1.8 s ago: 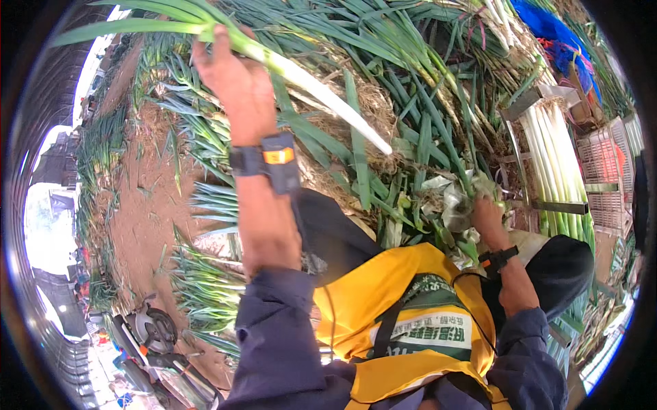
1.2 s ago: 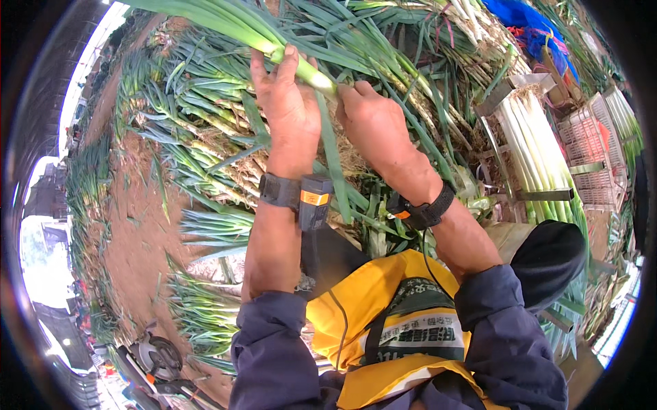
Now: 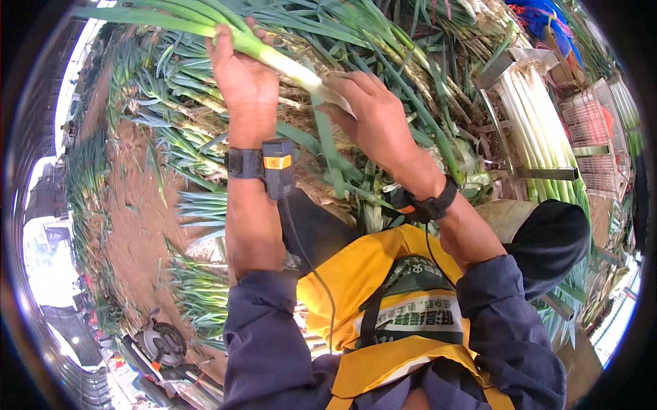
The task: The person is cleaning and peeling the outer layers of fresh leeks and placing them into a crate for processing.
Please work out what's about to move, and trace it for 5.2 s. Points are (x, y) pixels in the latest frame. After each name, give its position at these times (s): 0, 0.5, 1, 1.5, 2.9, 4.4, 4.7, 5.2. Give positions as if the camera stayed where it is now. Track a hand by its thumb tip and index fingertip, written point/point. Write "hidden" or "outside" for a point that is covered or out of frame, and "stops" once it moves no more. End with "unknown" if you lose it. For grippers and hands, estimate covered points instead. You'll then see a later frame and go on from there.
long leek with white stalk: (279, 63) (286, 62) (261, 82) (259, 76) (237, 112) (270, 63) (294, 54) (305, 50)
left hand: (219, 31)/(227, 23) (245, 26)/(246, 26) (189, 41)/(212, 27) (174, 49)/(205, 27) (159, 78)/(187, 48) (203, 68)/(211, 63) (231, 54)/(240, 50) (251, 31)/(251, 37)
right hand: (330, 108)/(335, 89) (328, 105)/(332, 94) (417, 125)/(429, 130) (355, 140)/(354, 127) (369, 152)/(360, 139) (513, 170)/(506, 163) (384, 154)/(387, 141) (368, 97)/(365, 102)

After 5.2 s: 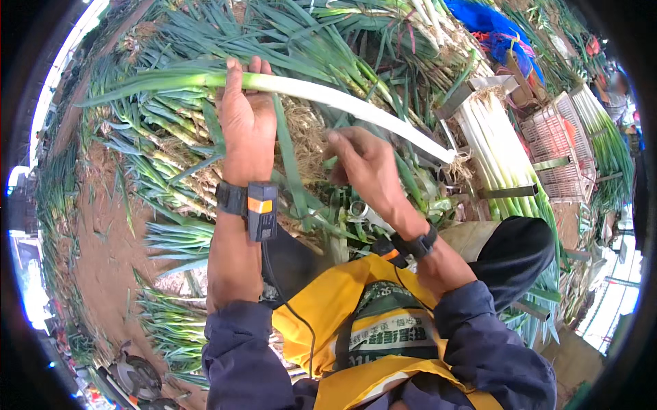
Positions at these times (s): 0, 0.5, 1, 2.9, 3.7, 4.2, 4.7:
long leek with white stalk: (282, 85) (281, 85) (268, 89) (233, 92) (224, 106) (343, 82) hidden
left hand: (234, 63)/(232, 67) (251, 49)/(244, 53) (208, 55)/(215, 53) (192, 99)/(181, 94) (166, 95)/(170, 102) (254, 52)/(281, 53) (349, 82)/(357, 84)
right hand: (340, 135)/(336, 139) (352, 145)/(354, 135) (488, 144)/(490, 133) (520, 152)/(517, 143) (458, 160)/(452, 157) (347, 68)/(329, 78) unknown

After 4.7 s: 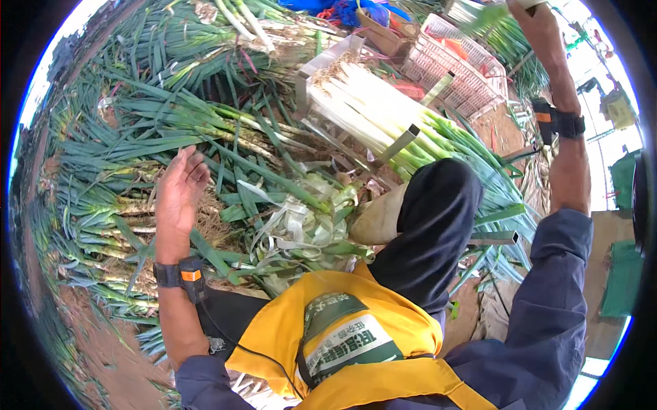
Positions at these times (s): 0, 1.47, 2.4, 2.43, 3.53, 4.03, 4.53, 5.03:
thick leek with broad leaves: hidden hidden (98, 243) (98, 243) (143, 190) (118, 222) (136, 218) (132, 234)
left hand: (179, 155)/(193, 148) (98, 225)/(102, 215) (172, 203)/(186, 197) (175, 201)/(189, 195) (129, 164)/(135, 152) (109, 176)/(112, 167) (112, 179)/(117, 166) (123, 171)/(121, 159)
right hand: outside (209, 107)/(209, 97) (207, 234)/(210, 230) (212, 234)/(216, 231) (224, 197)/(229, 175) (180, 203)/(185, 203) (208, 187)/(207, 174) (152, 201)/(154, 191)

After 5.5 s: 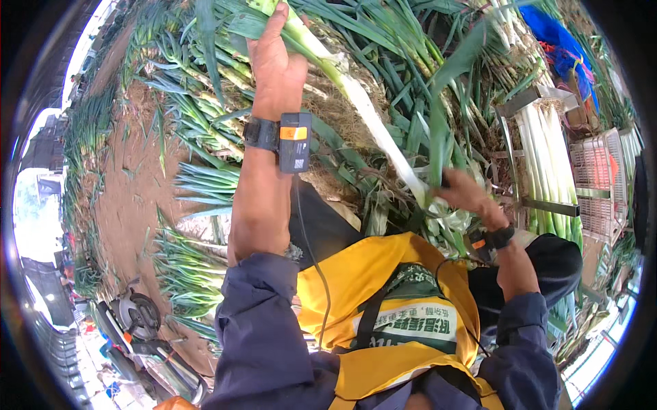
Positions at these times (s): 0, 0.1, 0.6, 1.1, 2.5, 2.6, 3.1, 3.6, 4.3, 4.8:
thick leek with broad leaves: (331, 67) (341, 70) (357, 48) (375, 65) (380, 31) (379, 37) (311, 56) (308, 71) (355, 80) (292, 49)
left hand: (281, 12)/(274, 11) (302, 11)/(297, 7) (333, 18)/(335, 13) (349, 24)/(344, 21) (325, 8)/outside (317, 6)/outside (249, 11)/(260, 6) (225, 35)/(241, 29) (293, 36)/(315, 38) (216, 25)/(227, 21)
right hand: (431, 192)/(432, 181) (442, 206)/(446, 194) (360, 79)/(365, 51) (376, 64)/(377, 66) (371, 79)/(376, 81) (374, 95)/(376, 96) (427, 196)/(428, 195) (427, 109)/(373, 138) (467, 235)/(473, 198) (463, 163)/(460, 154)

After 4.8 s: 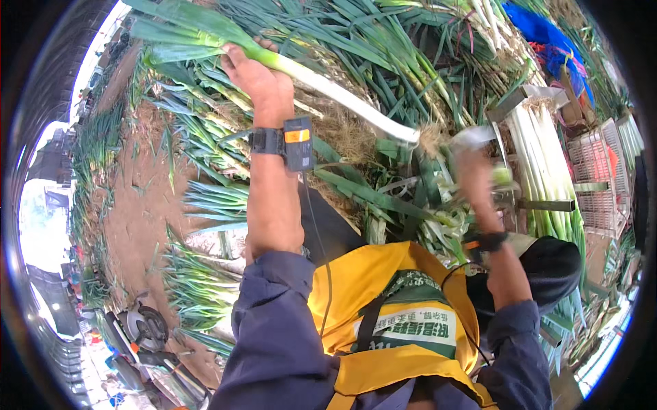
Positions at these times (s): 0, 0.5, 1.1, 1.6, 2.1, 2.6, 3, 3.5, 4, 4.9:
thick leek with broad leaves: (293, 69) (305, 66) (339, 68) (319, 70) (363, 74) (382, 76) (391, 86) (402, 92) (340, 59) hidden
left hand: (223, 48)/(234, 43) (241, 33)/(267, 23) (300, 25)/(304, 25) (297, 41)/(283, 46) (348, 43)/(337, 31) (375, 46)/(368, 35) (392, 65)/(389, 58) (400, 72)/(402, 64) (308, 38)/(298, 29) (433, 82)/(440, 88)
right hand: (465, 171)/(463, 162) (384, 183)/(379, 172) (335, 105)/(357, 58) (411, 174)/(422, 160) (396, 59)/(409, 52) (480, 32)/(473, 36) (436, 58)/(434, 43) (414, 40)/(408, 48) (421, 139)/(420, 121) unknown

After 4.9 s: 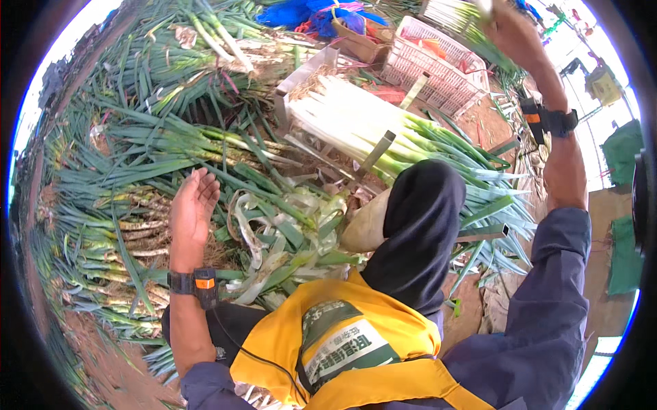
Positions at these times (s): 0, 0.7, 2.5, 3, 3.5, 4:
thick leek with broad leaves: (485, 8) (397, 121) hidden hidden hidden hidden
thin leek: hidden hidden hidden hidden (190, 166) (215, 178)
left hand: (191, 177)/(202, 173) (231, 178)/(238, 179) (198, 211)/(212, 207) (160, 236)/(175, 229) (191, 231)/(206, 225) (222, 231)/(234, 227)
right hand: (479, 23)/(478, 14) (401, 130)/(407, 129) (277, 87)/(260, 82) (156, 261)/(163, 248) (259, 128)/(266, 125) (242, 180)/(245, 174)

